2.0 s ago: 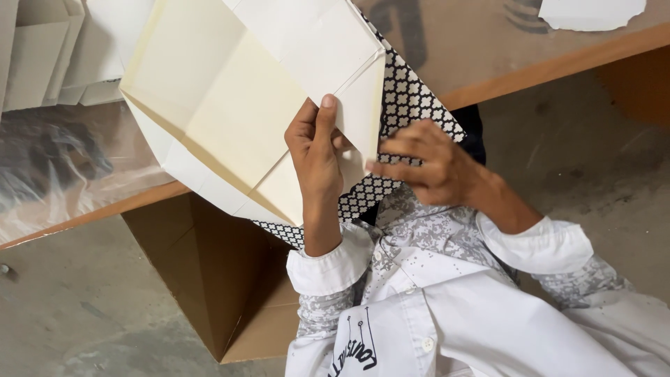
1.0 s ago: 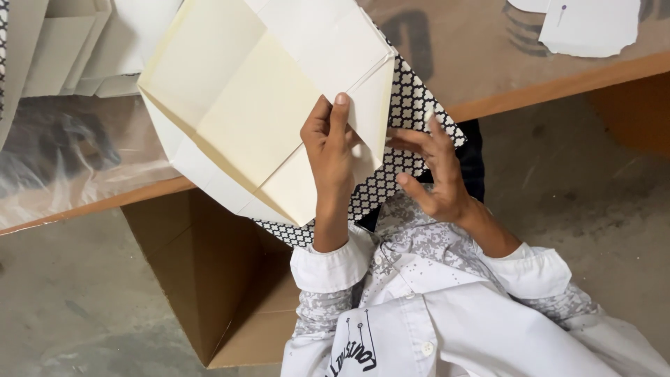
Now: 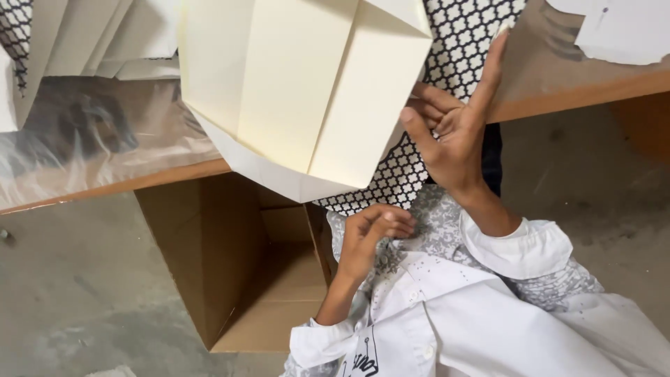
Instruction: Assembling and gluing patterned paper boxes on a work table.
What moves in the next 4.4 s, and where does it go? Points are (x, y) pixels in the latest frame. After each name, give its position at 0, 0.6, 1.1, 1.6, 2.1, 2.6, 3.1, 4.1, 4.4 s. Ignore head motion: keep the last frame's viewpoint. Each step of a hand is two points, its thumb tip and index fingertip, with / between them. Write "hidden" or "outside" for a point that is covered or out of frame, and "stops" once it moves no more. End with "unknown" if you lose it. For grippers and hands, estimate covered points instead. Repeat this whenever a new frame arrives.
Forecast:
cream paper box with black-and-white patterned flap: (314, 84) (275, 80) (331, 61) (330, 59) (329, 54) (338, 61) (340, 63) (339, 56) (335, 57)
left hand: (389, 211)/(405, 211) (358, 180)/(368, 152) (364, 156)/(366, 137) (363, 154)/(369, 137) (369, 159)/(370, 140) (375, 160)/(376, 140) (375, 163)/(378, 143) (368, 164)/(376, 144) (366, 162)/(372, 141)
right hand: (407, 109)/(500, 50) (439, 62)/outside (580, 25)/outside (574, 13)/outside (629, 22)/outside (497, 23)/outside (499, 24)/outside (477, 98)/(455, 73) (468, 121)/(443, 101)

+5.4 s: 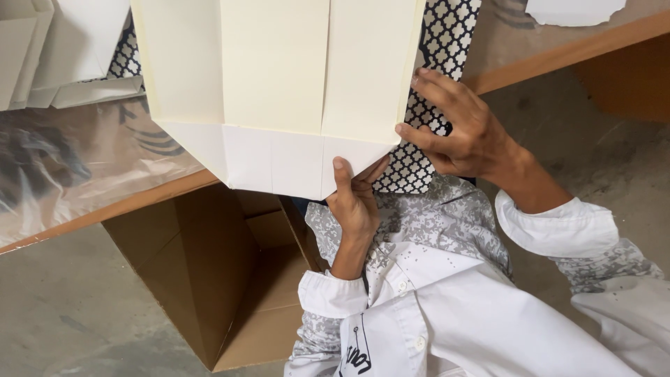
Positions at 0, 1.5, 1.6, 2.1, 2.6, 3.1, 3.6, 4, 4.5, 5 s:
cream paper box with black-and-white patterned flap: (283, 68) (288, 66) (289, 65) (291, 62) (290, 63) (290, 65) (296, 61) (262, 101) (229, 63) (236, 68)
left hand: (337, 160)/(347, 139) (339, 156)/(340, 138) (339, 156)/(339, 138) (339, 155)/(338, 137) (340, 155)/(339, 137) (340, 155)/(337, 136) (345, 154)/(339, 134) (347, 200)/(351, 195) (307, 150)/(323, 108) (286, 201)/(338, 153)
right hand: (419, 135)/(398, 127) (447, 52)/(415, 38) (440, 75)/(408, 61) (439, 89)/(405, 85) (449, 55)/(411, 45) (434, 103)/(404, 101) unknown

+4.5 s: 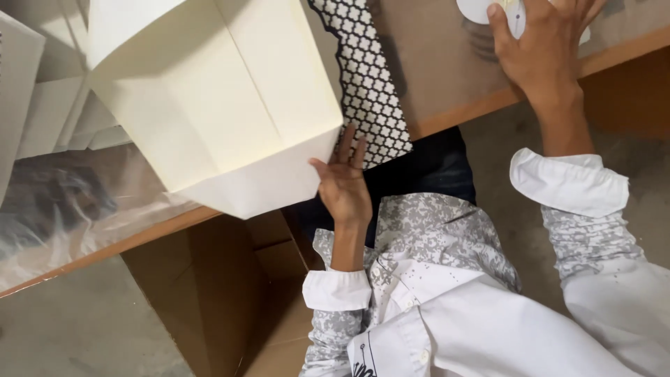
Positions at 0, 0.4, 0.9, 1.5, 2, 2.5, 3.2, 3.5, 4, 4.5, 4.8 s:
cream paper box with black-and-white patterned flap: (236, 94) (242, 98) (236, 98) (256, 95) (261, 99) (248, 97) (252, 101) (248, 99) (248, 98) (248, 104) (247, 105)
left hand: (305, 167)/(320, 130) (287, 215)/(335, 170) (312, 204)/(324, 204) (311, 185)/(335, 188) (333, 175)/(336, 169) (341, 169)/(345, 162) (346, 173)/(351, 165) (340, 172)/(342, 159) (332, 165)/(333, 151) (333, 164)/(349, 155) (332, 163)/(336, 149)
right hand: (505, 22)/outside (501, 21)/outside (526, 8)/outside (428, 137)/(418, 106) (389, 142)/(390, 104) (383, 125)/(390, 76) (396, 111)/(388, 80) (393, 121)/(380, 101) (376, 176)/(357, 157) (389, 127)/(378, 94) (382, 133)/(371, 103)

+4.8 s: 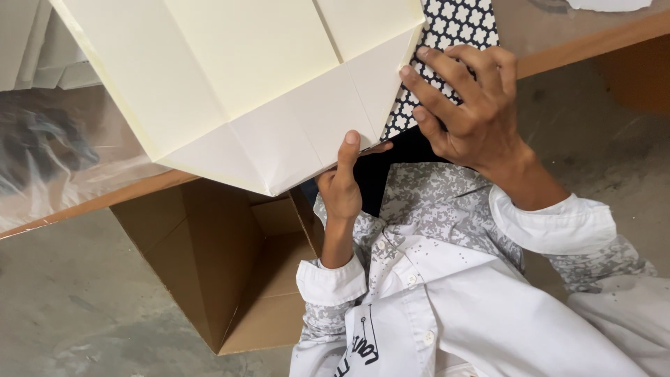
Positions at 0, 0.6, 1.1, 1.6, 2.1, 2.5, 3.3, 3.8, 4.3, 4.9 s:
cream paper box with black-and-white patterned flap: (256, 58) (259, 56) (249, 55) (264, 49) (258, 49) (261, 48) (262, 48) (256, 40) (256, 25) (290, 26)
left hand: (350, 135)/(353, 118) (349, 136)/(361, 123) (333, 137)/(339, 117) (349, 134)/(350, 115) (337, 131)/(343, 114) (328, 136)/(353, 119) (331, 135)/(364, 123) (322, 126)/(345, 106) (320, 135)/(316, 113) (343, 132)/(345, 118)
right hand: (412, 106)/(404, 69) (437, 87)/(431, 53) (395, 145)/(376, 111) (415, 124)/(403, 68) (396, 156)/(384, 119) (431, 139)/(437, 82) (431, 137)/(449, 56) (523, 117)/(453, 69) (655, 91)/outside (605, 67)/(578, 54)

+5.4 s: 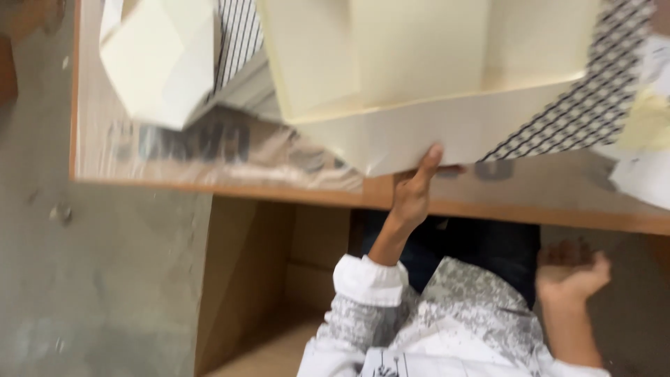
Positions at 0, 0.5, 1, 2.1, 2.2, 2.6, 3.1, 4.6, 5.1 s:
cream paper box with black-and-white patterned flap: (429, 58) outside hidden hidden hidden hidden hidden hidden outside
cream paper box with black-and-white patterned flap: (167, 58) (167, 58) (167, 58) (332, 137) (387, 133) (473, 139) (504, 146) (541, 113) (461, 141)
left hand: (437, 152)/(446, 145) outside (433, 58)/(423, 40) (349, 82)/(349, 88) (387, 70)/(386, 69) (465, 164)/(438, 139) (469, 179)/(466, 175) (485, 165)/(483, 161) (485, 180)/(481, 176)
right hand: (599, 252)/(580, 242) (625, 254)/(612, 240) (604, 259)/(608, 232) (580, 240)/(613, 209) (590, 245)/(628, 217) (598, 240)/(632, 218) (613, 153)/(650, 131) (589, 202)/(593, 165) (667, 177)/outside

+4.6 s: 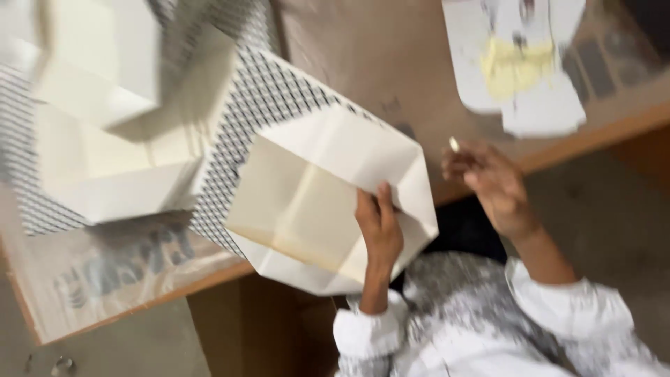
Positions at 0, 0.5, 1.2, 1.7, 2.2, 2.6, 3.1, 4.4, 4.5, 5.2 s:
cream paper box with black-and-white patterned flap: (319, 191) (311, 205) (312, 203) (313, 207) (298, 190) (293, 177) (290, 176) (285, 166) stops
left hand: (382, 184)/(382, 178) (394, 191)/(393, 187) (397, 194)/(395, 199) (396, 192)/(399, 190) (374, 187)/(383, 195) (364, 173)/(379, 176) (361, 172)/(376, 174) (351, 159)/(366, 176) stops
right hand: (472, 176)/(459, 144) (526, 119)/(531, 99) (522, 128)/(523, 111) (601, 95)/(568, 90) (463, 188)/(449, 155) (430, 188)/(421, 150) (418, 184)/(408, 153) (434, 234)/(414, 206) (436, 212)/(417, 179) (425, 223)/(410, 205)

